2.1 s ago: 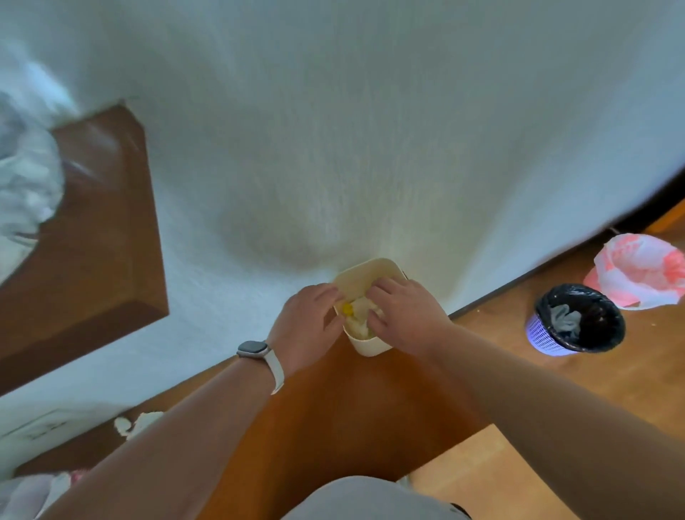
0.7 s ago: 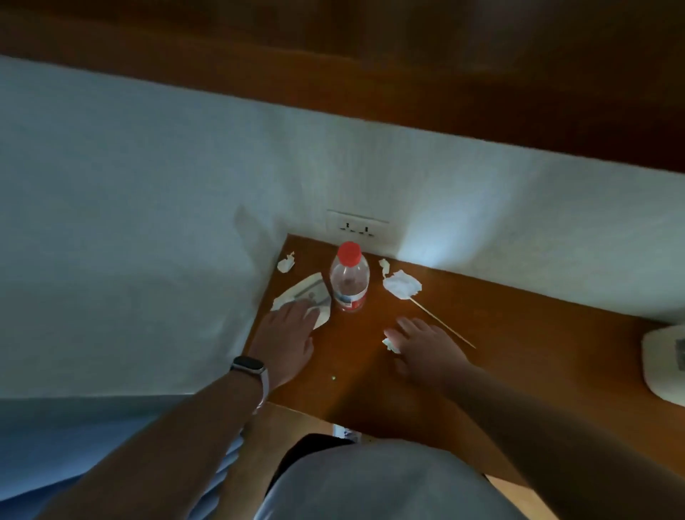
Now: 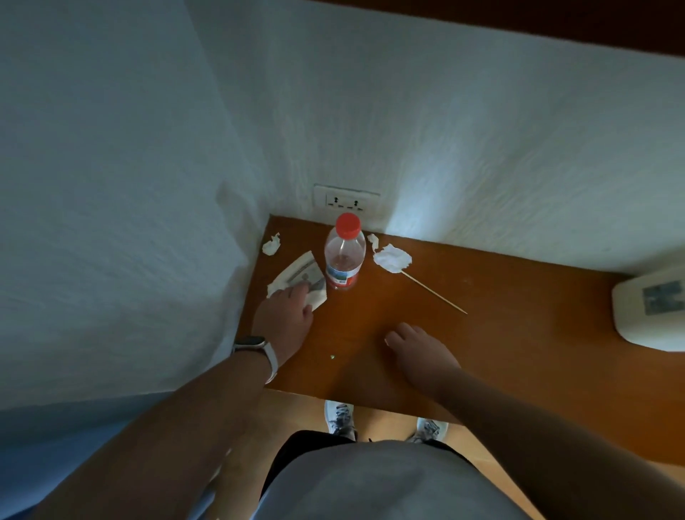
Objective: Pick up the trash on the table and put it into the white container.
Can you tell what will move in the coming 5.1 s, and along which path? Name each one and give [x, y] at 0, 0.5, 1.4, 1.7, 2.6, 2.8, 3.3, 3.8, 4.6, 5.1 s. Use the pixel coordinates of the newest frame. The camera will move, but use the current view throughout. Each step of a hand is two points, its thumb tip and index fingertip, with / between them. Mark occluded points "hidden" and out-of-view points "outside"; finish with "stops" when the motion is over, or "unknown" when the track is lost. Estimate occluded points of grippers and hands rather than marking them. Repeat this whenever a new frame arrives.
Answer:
printed paper wrapper: [300, 281] [308, 292] [360, 283] [414, 269] outside outside outside outside hidden hidden
thin wooden skewer: [433, 292] [433, 292] [433, 292] [433, 292] [433, 292] [433, 292] [433, 292] [433, 292] [433, 292] [400, 310]
left hand: [313, 308]/[306, 287] [318, 318]/[315, 298] [365, 311]/[365, 287] [411, 301]/[413, 280] outside outside outside [640, 290]/[637, 259] [318, 328]/[300, 297] [290, 325]/[285, 299]
right hand: [396, 349]/[384, 336] [399, 353]/[390, 340] [439, 322]/[429, 303] [486, 325]/[477, 309] outside outside outside outside [430, 325]/[422, 300] [417, 319]/[412, 316]

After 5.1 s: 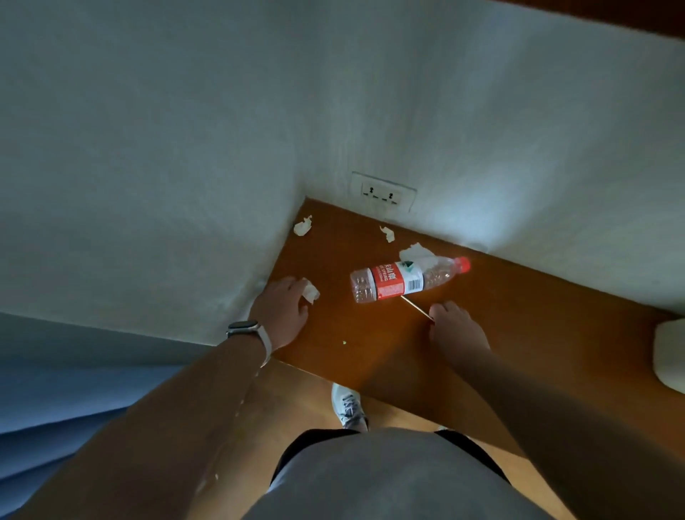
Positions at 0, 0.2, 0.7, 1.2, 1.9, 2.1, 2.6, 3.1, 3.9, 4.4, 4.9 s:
thin wooden skewer: [418, 309] [418, 313] [433, 326] [558, 308] outside outside outside hidden hidden hidden hidden
crumpled white tissue piece: [309, 291] [315, 300] [355, 324] [497, 316] outside outside outside hidden hidden hidden hidden
crumpled white tissue ball: [303, 226] [303, 226] [303, 226] [303, 226] [303, 226] [303, 226] [303, 226] [303, 226] [303, 226] [316, 237] [329, 248]
flat white tissue: [416, 254] [416, 254] [416, 254] [416, 254] [416, 254] [416, 254] [416, 254] [416, 254] [416, 254] [403, 259] [409, 269]
left hand: [308, 304]/[307, 279] [308, 303]/[310, 291] [347, 319]/[349, 317] [494, 312]/[492, 309] outside outside outside [676, 334]/[676, 300] [337, 241]/[330, 216] [313, 241]/[314, 220] [324, 248]/[331, 237]
right hand: [434, 320]/[429, 316] [437, 327]/[432, 327] [452, 347]/[456, 345] [595, 344]/[601, 347] outside outside outside outside [417, 254]/[418, 243] [400, 258]/[401, 246] [409, 270]/[404, 262]

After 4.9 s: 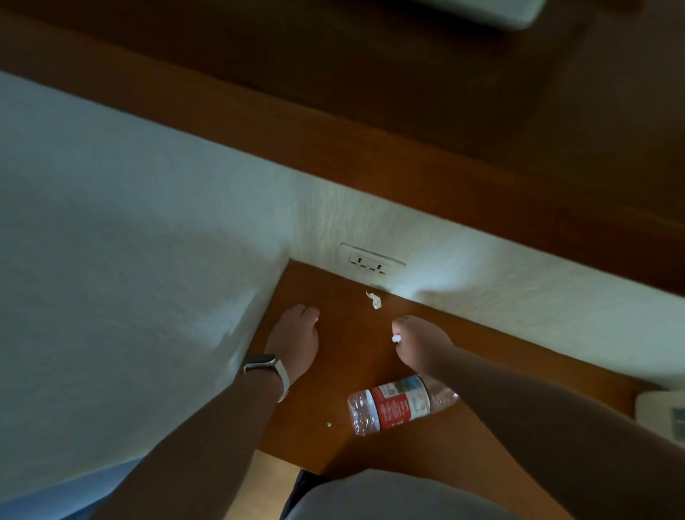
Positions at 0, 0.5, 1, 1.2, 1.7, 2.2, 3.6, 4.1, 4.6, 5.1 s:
red-capped plastic bottle: [409, 400] [409, 400] [409, 400] [409, 400] [409, 400] [409, 400] [416, 453] [483, 432] [676, 454] outside
crumpled white tissue ball: [316, 318] [442, 328] [646, 401] outside outside hidden hidden hidden hidden hidden
flat white tissue: [397, 339] [485, 373] outside outside outside hidden hidden hidden hidden hidden
small white paper scrap: [375, 300] [375, 300] [375, 300] [375, 300] [375, 300] [375, 300] hidden [420, 338] [613, 400] outside
left hand: [311, 321]/[318, 308] [447, 331]/[453, 318] [664, 406]/[666, 394] outside outside [654, 392]/[652, 357] [368, 319]/[372, 320] [420, 340]/[431, 329] [629, 410]/[639, 400] outside
right hand: [399, 344]/[394, 335] [501, 351]/[499, 358] outside outside outside outside [439, 488]/[436, 430] [510, 475]/[522, 422] outside outside

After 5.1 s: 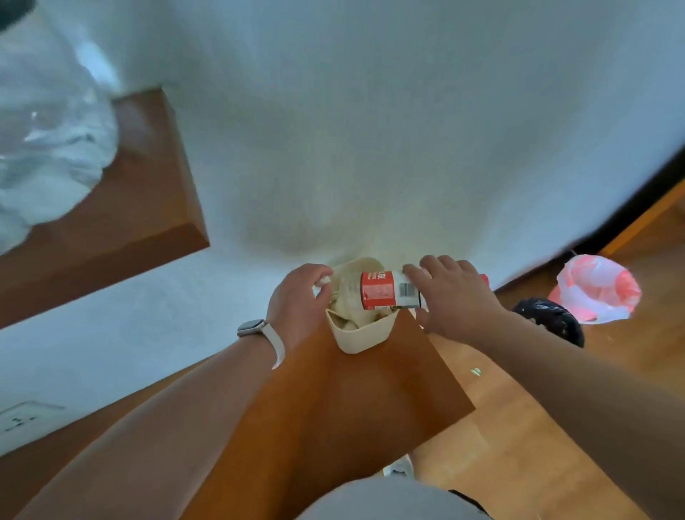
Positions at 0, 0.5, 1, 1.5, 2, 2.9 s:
red-capped plastic bottle: [400, 289] [376, 275] [364, 272] [387, 262] [379, 285] [375, 287]
small white paper scrap: [323, 281] [334, 263] hidden hidden hidden hidden
left hand: [328, 282]/[332, 273] [335, 264]/[337, 256] [351, 308]/[353, 296] [345, 303]/[347, 292] [339, 288]/[341, 276] [358, 318]/[356, 313]
right hand: [409, 307]/[404, 267] [391, 275]/[376, 253] [373, 282]/[361, 254] [398, 262]/[385, 243] [372, 276]/[366, 271] [369, 300]/[368, 297]

